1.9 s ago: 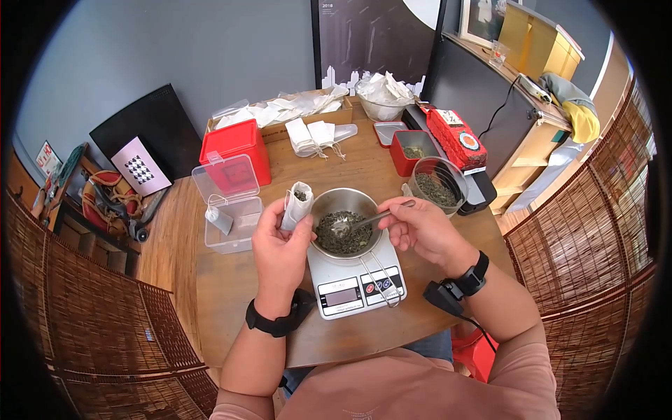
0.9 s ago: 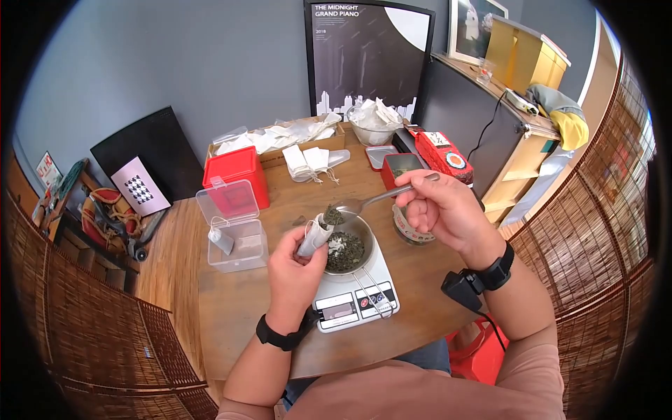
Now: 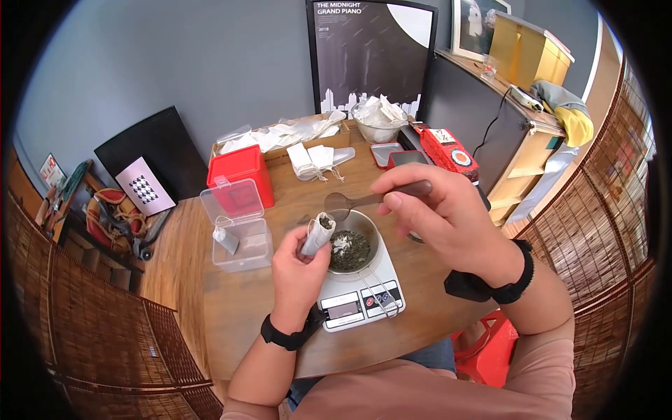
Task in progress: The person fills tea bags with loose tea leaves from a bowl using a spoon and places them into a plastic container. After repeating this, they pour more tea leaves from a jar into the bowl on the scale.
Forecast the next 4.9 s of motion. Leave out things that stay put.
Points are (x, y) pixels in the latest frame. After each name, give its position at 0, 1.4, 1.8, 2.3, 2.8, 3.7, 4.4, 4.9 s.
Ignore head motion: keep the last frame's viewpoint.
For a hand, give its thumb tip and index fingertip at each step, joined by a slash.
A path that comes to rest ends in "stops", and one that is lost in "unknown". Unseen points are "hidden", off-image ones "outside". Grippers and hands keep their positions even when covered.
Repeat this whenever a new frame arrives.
metal spoon: (370, 199) (371, 236) (369, 237) (387, 210) (386, 192) (380, 199) (380, 221) (375, 243)
white drawstring tea bag: (318, 233) (296, 225) (297, 226) (311, 231) (322, 234) (321, 235) (311, 232) (309, 231)
left hand: (327, 244)/(317, 228) (307, 236)/(297, 218) (309, 236)/(299, 219) (321, 240)/(311, 222) (329, 245)/(321, 228) (328, 245)/(320, 230) (323, 241)/(312, 225) (319, 240)/(311, 225)
right hand: (390, 198)/(380, 192) (382, 232)/(373, 233) (390, 218)/(379, 227) (425, 190)/(408, 196) (429, 167)/(409, 174) (411, 191)/(396, 188) (399, 219)/(386, 214) (394, 237)/(393, 232)

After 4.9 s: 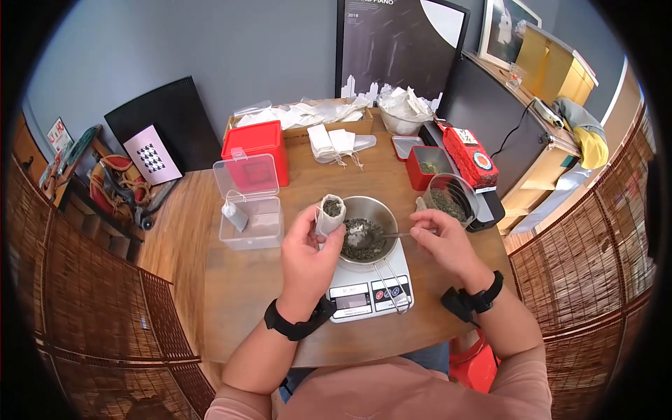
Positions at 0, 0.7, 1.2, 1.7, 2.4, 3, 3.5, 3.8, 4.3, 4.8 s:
white drawstring tea bag: (330, 215) (348, 228) (343, 227) (331, 238) (346, 247) (349, 258) (335, 253) (335, 252) (341, 258) (292, 234)
left hand: (340, 226)/(333, 209) (359, 242)/(352, 216) (367, 236)/(353, 209) (351, 240)/(339, 224) (363, 258)/(362, 244) (363, 284)/(371, 268) (359, 259)/(352, 250) (357, 258)/(352, 256) (356, 254)/(358, 258) (352, 241)/(358, 235)
right hand: (414, 231)/(411, 226) (378, 234)/(368, 218) (364, 226)/(365, 220) (349, 251)/(341, 235) (370, 238)/(343, 209) (373, 241)/(365, 234) (358, 242)/(363, 241) (367, 230)/(371, 228) (357, 232)/(357, 229) (364, 211)/(364, 210)

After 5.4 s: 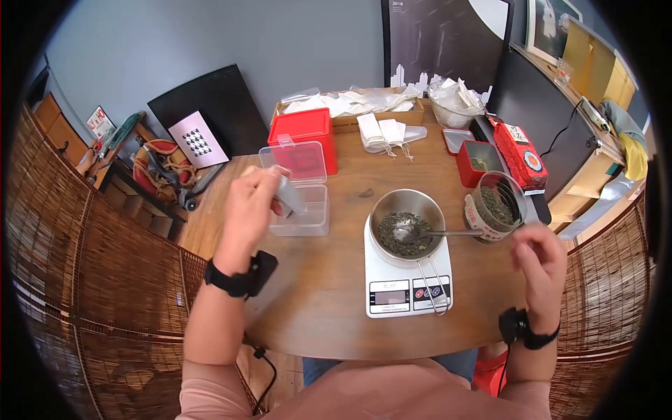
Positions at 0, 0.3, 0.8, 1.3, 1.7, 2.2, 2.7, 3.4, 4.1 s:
left hand: (274, 170)/(288, 178) (272, 170)/(274, 177) (288, 182)/(285, 185) (289, 186)/(286, 186) (280, 180)/(276, 179) (280, 183)/(284, 177) (329, 208)/(333, 205) (332, 216)/(336, 213) (335, 217)/(339, 214)
right hand: (518, 246)/(516, 238) (519, 284)/(517, 280) (497, 290)/(495, 286) (494, 291)/(493, 287) (495, 291)/(493, 287) (494, 291)/(494, 286) (500, 301)/(499, 288) (383, 131)/(380, 126) (378, 102)/(381, 104)

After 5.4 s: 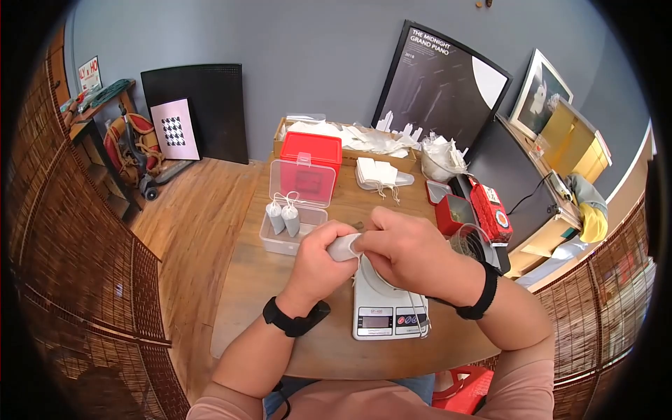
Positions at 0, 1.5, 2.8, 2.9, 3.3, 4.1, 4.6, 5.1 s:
metal spoon: hidden hidden (422, 250) (426, 248) (437, 256) (440, 262) (422, 265) (419, 263)
left hand: (360, 254)/(355, 239) (366, 259)/(355, 250) stops
right hand: (371, 255)/(362, 248) (368, 270)/(362, 260) (441, 250)/(436, 247) (442, 249)/(436, 246) (447, 261)/(447, 256) (459, 260)/(455, 260) (450, 253)/(441, 256) (451, 254)/(441, 255)

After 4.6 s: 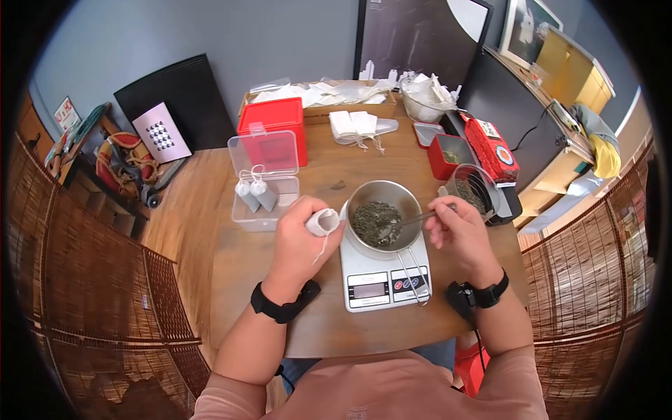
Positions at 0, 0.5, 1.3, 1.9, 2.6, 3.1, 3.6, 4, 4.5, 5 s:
metal spoon: (414, 219) (414, 217) (437, 209) (446, 197) (450, 179) (451, 159) (445, 153) (442, 155) (475, 158) (423, 202)
white drawstring tea bag: (322, 223) (321, 223) (353, 215) (364, 210) (374, 203) (369, 195) (366, 193) (366, 192) (365, 190) (340, 189)
left hand: (340, 222)/(326, 218) (341, 224)/(327, 221) (373, 226)/(363, 220) (369, 217)/(361, 209) (380, 213)/(371, 202) (378, 200)/(369, 195) (375, 197)/(365, 195) (379, 197)/(369, 194) (380, 193)/(369, 191) (359, 196)/(348, 192)
right hand: (440, 203)/(431, 208) (443, 203)/(432, 207) (474, 198)/(463, 200) (489, 186)/(477, 187) (485, 160)/(471, 166) (469, 135)/(456, 144) (459, 130)/(449, 139) (459, 145)/(449, 145) (502, 174)/(494, 161) (443, 208)/(432, 198)

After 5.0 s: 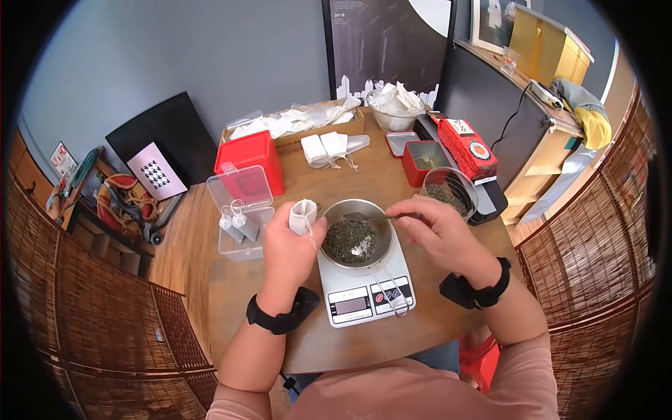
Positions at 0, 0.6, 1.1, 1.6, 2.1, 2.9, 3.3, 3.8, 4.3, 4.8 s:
metal spoon: (382, 217) (397, 225) (389, 234) (407, 214) (399, 192) (355, 199) (395, 169) (378, 232) (397, 224) (390, 228)
white drawstring tea bag: (302, 216) (307, 224) (309, 226) (319, 226) (327, 224) (325, 218) (313, 217) (301, 222) stops
left hand: (321, 220)/(311, 218) (321, 224)/(312, 224) (326, 226)/(316, 227) (333, 228)/(324, 228) (336, 226)/(328, 222) (337, 223)/(328, 218) (330, 211)/(321, 215) (320, 221)/(311, 220) stops
right hand: (403, 221)/(391, 213) (417, 222)/(409, 221) (409, 221)/(399, 225) (441, 196)/(430, 200) (443, 163)/(429, 172) (363, 187)/(376, 184) (431, 157)/(418, 155) (391, 231)/(380, 227) (412, 212)/(406, 216) (418, 210)/(410, 215)

